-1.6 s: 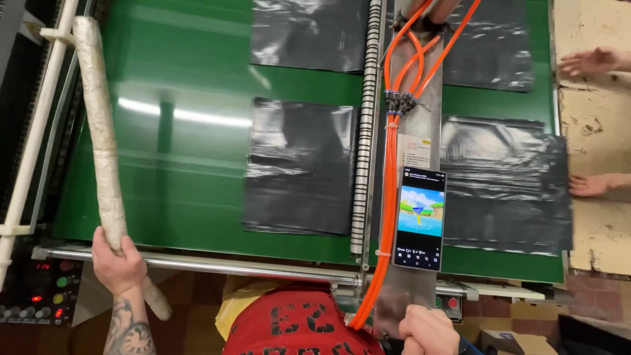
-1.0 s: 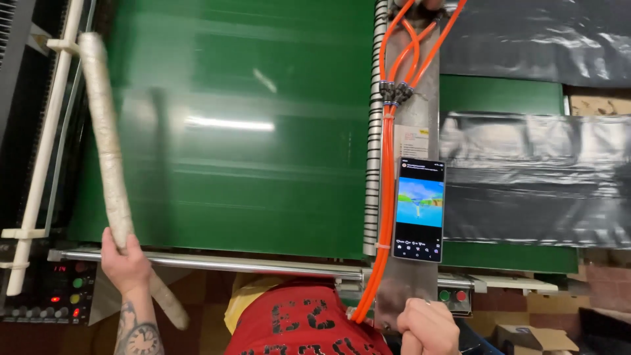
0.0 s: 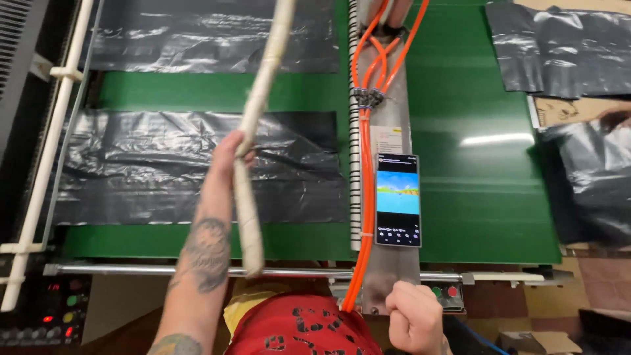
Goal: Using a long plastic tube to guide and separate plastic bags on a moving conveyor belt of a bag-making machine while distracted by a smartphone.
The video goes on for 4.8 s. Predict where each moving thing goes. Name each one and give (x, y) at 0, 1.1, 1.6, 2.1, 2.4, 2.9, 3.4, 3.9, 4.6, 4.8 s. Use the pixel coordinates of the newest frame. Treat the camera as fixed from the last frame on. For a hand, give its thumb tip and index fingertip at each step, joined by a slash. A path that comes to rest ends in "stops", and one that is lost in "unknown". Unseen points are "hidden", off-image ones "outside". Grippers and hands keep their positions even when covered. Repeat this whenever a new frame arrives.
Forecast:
long white plastic-wrapped tube: (247, 128) (68, 211) (144, 141) (287, 126) (178, 182) (89, 189) (185, 102) (290, 125) (82, 211) (82, 156)
left hand: (244, 134)/(247, 133) (93, 227)/(58, 221) (154, 141)/(147, 139) (286, 127)/(283, 118) (173, 224)/(162, 204) (112, 230)/(87, 222) (186, 130)/(182, 124) (293, 144)/(288, 133) (116, 227)/(86, 223) (109, 179)/(76, 168)
right hand: (405, 302)/(399, 318) (365, 300)/(363, 293) (392, 303)/(392, 312) (388, 299)/(382, 315) (390, 295)/(384, 316) (395, 296)/(386, 314) (387, 298)/(373, 306) (370, 284)/(358, 290) (395, 284)/(386, 302) (396, 291)/(385, 306)

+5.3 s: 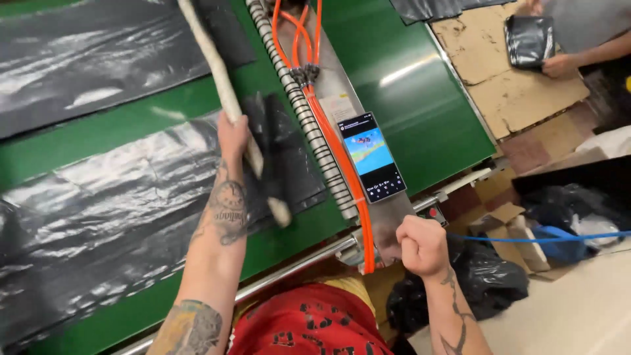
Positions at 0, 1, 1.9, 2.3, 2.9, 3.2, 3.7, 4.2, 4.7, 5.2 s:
long white plastic-wrapped tube: (231, 106) (40, 320) (181, 181) (78, 296) (68, 198) (231, 109) (161, 228) (60, 317) (73, 205) (224, 148)
left hand: (242, 120)/(229, 112) (70, 313)/(18, 325) (198, 200)/(177, 186) (133, 312)/(87, 322) (97, 205)/(75, 204) (236, 121)/(227, 117) (186, 261)/(161, 245) (106, 319)/(57, 340) (112, 216)/(89, 218) (223, 147)/(232, 149)
right hand: (410, 232)/(406, 251) (418, 233)/(415, 247) (420, 236)/(419, 250) (420, 231)/(419, 245) (425, 234)/(424, 248) (421, 239)/(421, 253) (429, 236)/(429, 252) (429, 231)/(427, 247) (425, 236)/(422, 250) (420, 240)/(421, 254)

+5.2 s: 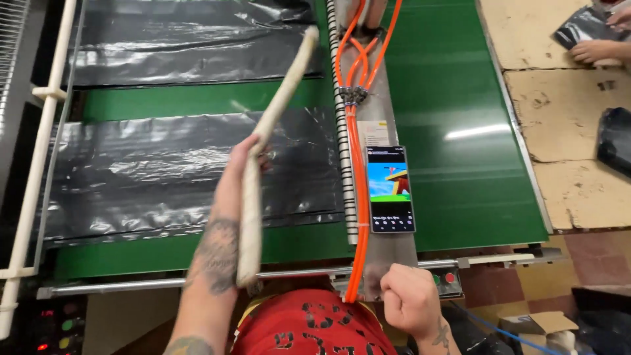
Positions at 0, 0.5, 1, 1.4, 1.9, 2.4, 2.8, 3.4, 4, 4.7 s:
long white plastic-wrapped tube: (259, 138) (68, 223) (72, 171) (292, 133) (190, 182) (71, 211) (120, 141) (277, 135) (73, 214) (295, 129)
left hand: (258, 137)/(266, 142) (113, 247)/(72, 250) (110, 194)/(73, 184) (296, 145)/(289, 129) (192, 220)/(181, 196) (107, 235)/(67, 233) (149, 162)/(128, 153) (279, 144)/(272, 131) (110, 242)/(71, 238) (298, 144)/(284, 126)
right hand: (395, 282)/(391, 297) (407, 271)/(398, 287) (404, 273)/(396, 288) (398, 280)/(389, 294) (398, 282)/(391, 296) (405, 277)/(397, 293) (405, 281)/(398, 295) (403, 281)/(395, 295) (408, 275)/(400, 290) (407, 280)/(399, 294)

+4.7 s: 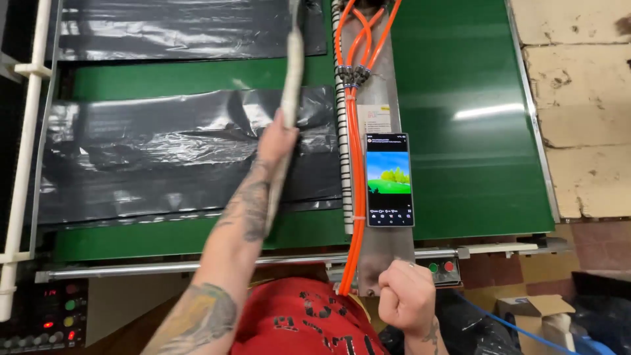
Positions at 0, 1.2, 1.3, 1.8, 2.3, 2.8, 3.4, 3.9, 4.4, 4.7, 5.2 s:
long white plastic-wrapped tube: (289, 113) (64, 202) (74, 201) (91, 187) (101, 189) (109, 198) (95, 200) (270, 122) (212, 140) (141, 199) (112, 206)
left hand: (292, 130)/(278, 110) (100, 238)/(68, 228) (104, 234)/(74, 224) (119, 243)/(88, 230) (137, 250)/(106, 243) (138, 248)/(109, 240) (128, 240)/(104, 231) (267, 134)/(260, 127) (222, 151)/(210, 142) (160, 232)/(135, 221) (142, 243)/(115, 238)
right hand: (398, 281)/(389, 295) (394, 282)/(380, 283) (399, 283)/(385, 281) (412, 255)/(403, 254) (407, 231)/(412, 186) (397, 227)/(400, 184) (392, 234)/(408, 182) (380, 234)/(400, 180) (382, 238)/(400, 190) (386, 240)/(402, 186) (389, 238)/(397, 203)

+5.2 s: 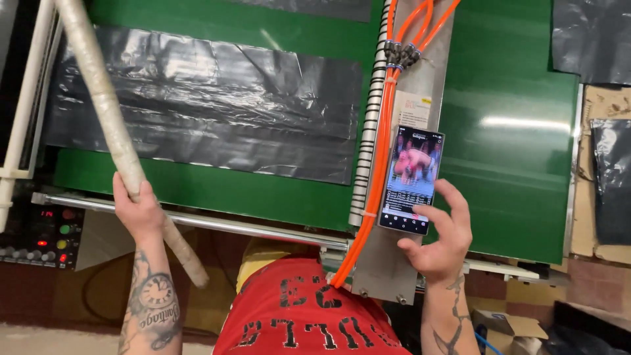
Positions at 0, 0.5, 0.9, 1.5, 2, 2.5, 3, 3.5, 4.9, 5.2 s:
long white plastic-wrapped tube: (118, 140) (86, 114) (280, 86) (195, 98) (111, 129) (186, 92) (290, 128) (144, 131) (147, 130) (87, 165)
left hand: (143, 184)/(117, 173) (109, 135)/(97, 123) (284, 97)/(269, 84) (200, 118)/(188, 101) (137, 180)/(111, 169) (197, 132)/(186, 119) (287, 147)/(280, 124) (165, 169)/(138, 152) (168, 166)/(141, 150) (118, 191)/(91, 189)
right hand: (401, 242)/(417, 205) (405, 244)/(436, 198) (398, 237)/(424, 192) (392, 233)/(425, 184) (398, 242)/(425, 208) (410, 245)/(431, 224) (397, 239)/(425, 193) (387, 216)/(418, 153) (388, 240)/(426, 200) (396, 238)/(430, 198)

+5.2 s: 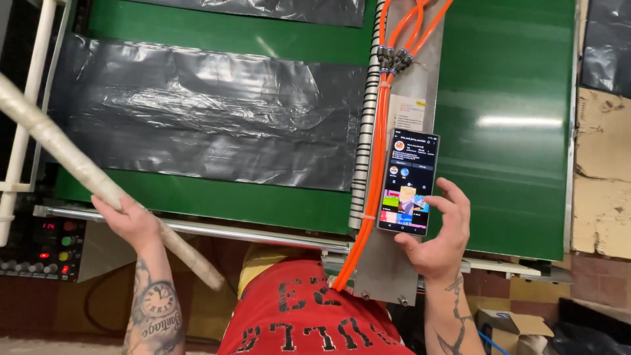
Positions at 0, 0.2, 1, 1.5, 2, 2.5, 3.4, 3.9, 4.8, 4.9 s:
long white plastic-wrapped tube: (89, 176) (87, 177) (275, 176) (194, 151) (101, 56) (324, 71) (128, 178) (182, 79) (123, 151) (80, 169)
left hand: (120, 200)/(93, 199) (119, 201)/(92, 200) (269, 198)/(265, 171) (199, 187)/(179, 166) (120, 74)/(98, 59) (324, 86)/(326, 77) (159, 202)/(124, 195) (194, 93)/(174, 76) (140, 182)/(112, 158) (107, 192)/(69, 178)
right hand: (398, 239)/(430, 198) (398, 242)/(430, 199) (394, 248)/(428, 208) (396, 248)/(432, 216) (365, 279)/(379, 283) (359, 258)/(363, 281) (338, 289)/(358, 303) (337, 274)/(352, 294) (338, 265)/(347, 286) (341, 266)/(352, 288)

